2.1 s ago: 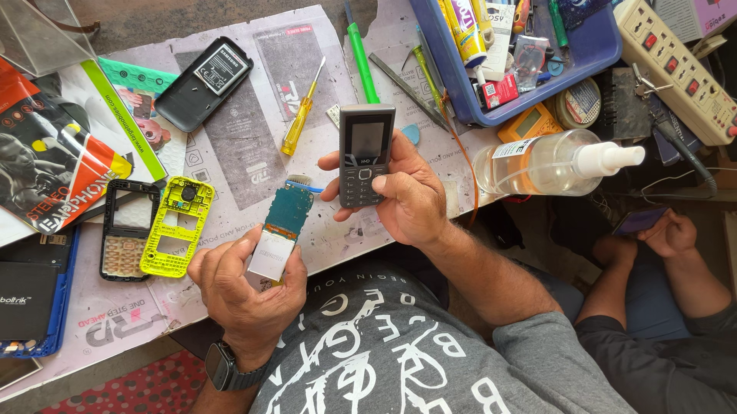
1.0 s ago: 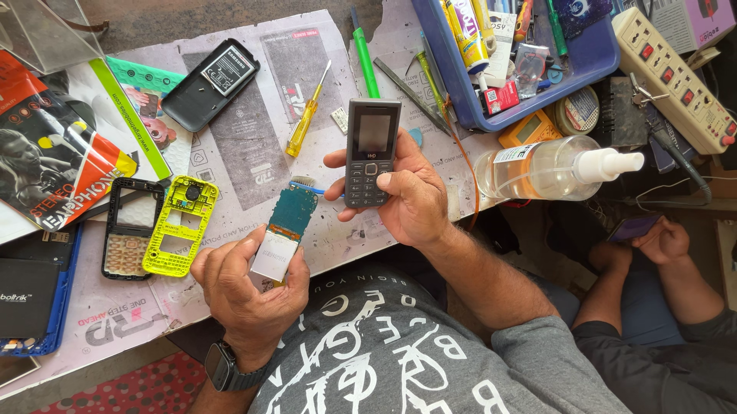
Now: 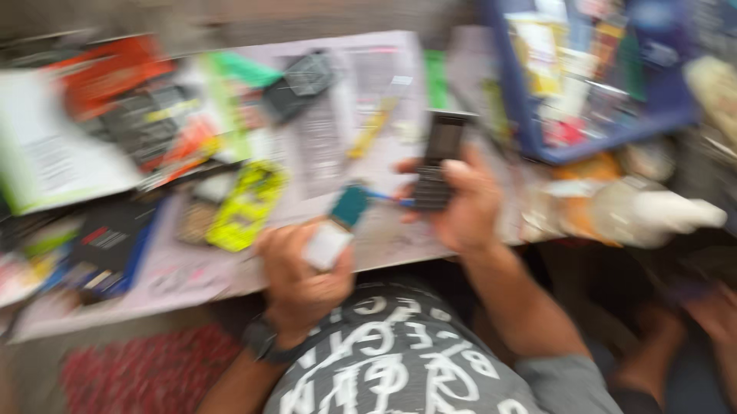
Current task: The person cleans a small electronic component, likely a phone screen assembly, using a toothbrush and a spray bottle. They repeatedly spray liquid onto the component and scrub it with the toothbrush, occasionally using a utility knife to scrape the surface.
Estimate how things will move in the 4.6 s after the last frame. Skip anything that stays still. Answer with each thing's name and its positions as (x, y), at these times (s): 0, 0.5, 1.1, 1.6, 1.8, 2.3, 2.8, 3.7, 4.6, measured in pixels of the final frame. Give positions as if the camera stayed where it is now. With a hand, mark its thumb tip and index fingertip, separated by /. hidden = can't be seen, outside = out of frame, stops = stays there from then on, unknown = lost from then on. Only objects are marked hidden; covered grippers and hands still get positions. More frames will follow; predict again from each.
black keypad phone: (441, 161) (433, 157) (420, 163) (311, 19) outside hidden hidden hidden hidden
teal circuit board with white screen: (339, 227) (324, 225) (332, 226) (325, 218) (321, 214) (331, 218) (325, 219) stops
blue toothbrush: (391, 200) (391, 200) (391, 200) (391, 200) (391, 200) (391, 200) (420, 186) (354, 220) (352, 228)
left hand: (344, 244)/(314, 225) (331, 241)/(294, 223) (336, 242)/(302, 226) (333, 240)/(311, 223) (328, 231)/(308, 216) (335, 241)/(320, 228) (331, 236)/(313, 224) (328, 234)/(301, 214) (332, 237)/(304, 217)
right hand: (453, 164)/(434, 134) (443, 162)/(424, 132) (433, 164)/(414, 137) (310, 10)/outside outside (306, 118)/(316, 110) (424, 193)/(424, 184) (380, 238)/(353, 211) (379, 240)/(355, 216)

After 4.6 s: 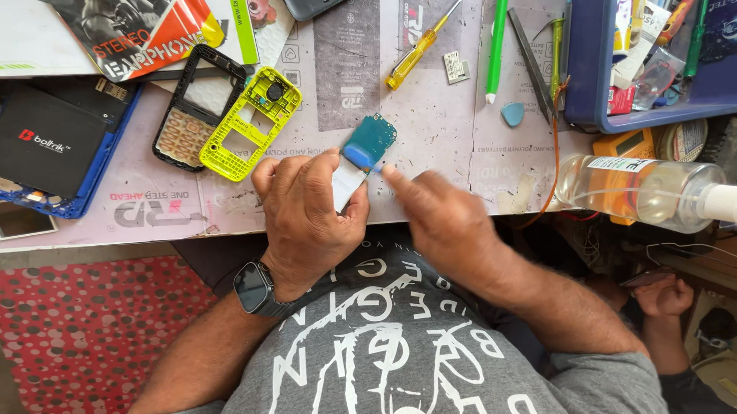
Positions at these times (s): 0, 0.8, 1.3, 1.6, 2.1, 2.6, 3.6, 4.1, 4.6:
blue toothbrush: (389, 175) (401, 173) (409, 170) (392, 176) (394, 177) (410, 166) (402, 165) (465, 143) (472, 151)
right hand: (411, 194)/(393, 161) (415, 198)/(397, 164) (418, 198)/(399, 163) (405, 197)/(386, 163) (407, 195)/(389, 163) (420, 195)/(403, 164) (409, 196)/(393, 162) (465, 161)/(467, 134) (501, 142)/(512, 116)

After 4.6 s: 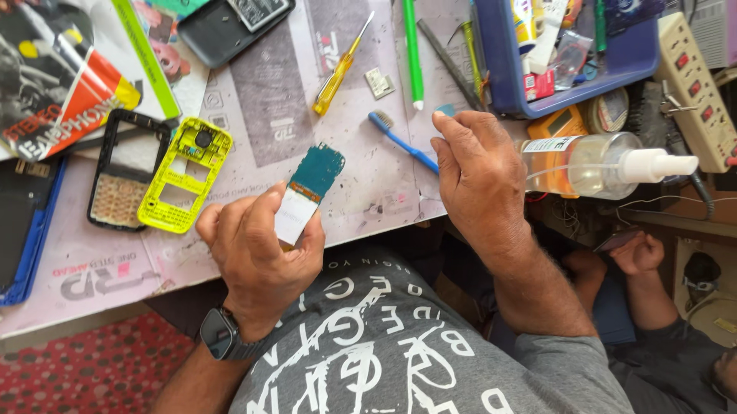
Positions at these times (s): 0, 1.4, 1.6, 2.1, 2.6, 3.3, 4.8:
green utility knife: (412, 46) (369, 216) (365, 219) (368, 219) (404, 222) (376, 226) (378, 227)
right hand: (434, 140)/(438, 114) (382, 234)/(371, 207) (377, 233)/(365, 205) (379, 234)/(374, 210) (381, 256)/(378, 228) (367, 225)/(365, 206) (363, 229)/(362, 208)

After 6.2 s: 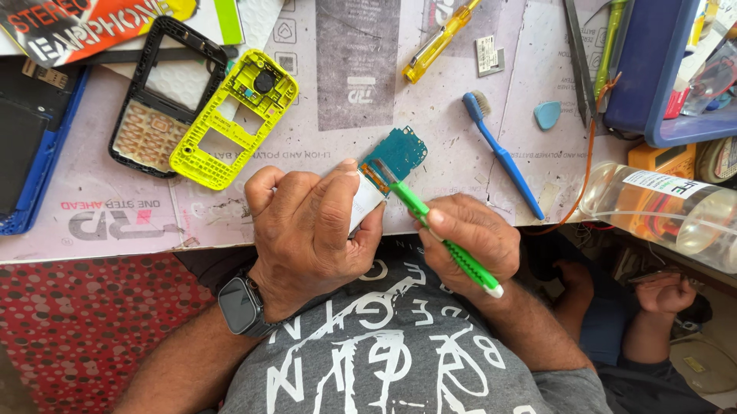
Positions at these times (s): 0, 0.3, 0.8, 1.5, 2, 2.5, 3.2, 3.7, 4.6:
green utility knife: (442, 232) (456, 229) (457, 242) stops
right hand: (425, 222)/(436, 210) (437, 219)/(447, 208) (443, 238)/(451, 220) (435, 235)/(446, 224) (431, 239)/(441, 227) (433, 236)/(442, 225) (435, 235)/(444, 224) stops

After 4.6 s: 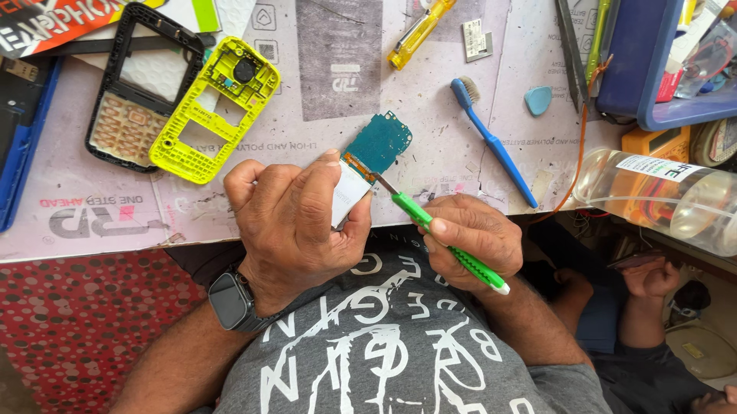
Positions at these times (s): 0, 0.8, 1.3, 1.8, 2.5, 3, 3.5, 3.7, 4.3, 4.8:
right hand: (427, 232)/(437, 218) (426, 228)/(437, 214) (432, 230)/(437, 214) (427, 230)/(437, 216) (432, 230)/(430, 210) (421, 225)/(435, 205) (421, 220)/(433, 205) (423, 220)/(431, 195) (426, 224)/(438, 203) (420, 220)/(432, 204)

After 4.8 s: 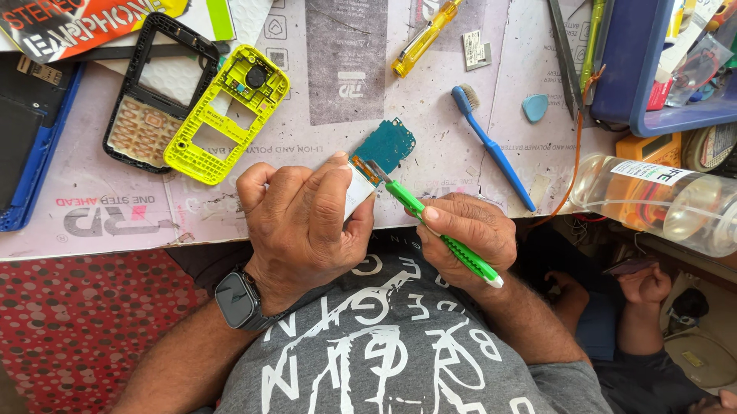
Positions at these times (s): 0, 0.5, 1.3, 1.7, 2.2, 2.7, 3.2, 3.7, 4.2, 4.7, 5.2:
blue toothbrush: (492, 147) (492, 147) (492, 147) (492, 147) (492, 147) (492, 147) (496, 137) (398, 197) (398, 201) (389, 185) (417, 203)
green utility knife: (440, 228) (439, 229) (435, 227) (436, 227) (437, 230) (570, 242) (615, 125) stops
left hand: (366, 186)/(346, 163) (367, 190)/(345, 162) (370, 189)/(345, 163) (369, 191)/(344, 162) (368, 194)/(345, 165) (363, 197)/(344, 168) (355, 187)/(336, 159) (364, 195)/(338, 173) (360, 191)/(336, 181) (355, 188)/(331, 186) (354, 188)/(329, 179)
right hand: (422, 224)/(434, 208) (417, 222)/(429, 208) (417, 219)/(425, 206) (413, 218)/(421, 202) (420, 219)/(427, 205) (518, 188)/(533, 187) (492, 150)/(510, 141) (413, 224)/(403, 198) (410, 227)/(401, 197) (406, 217)/(395, 190) (431, 225)/(421, 198)

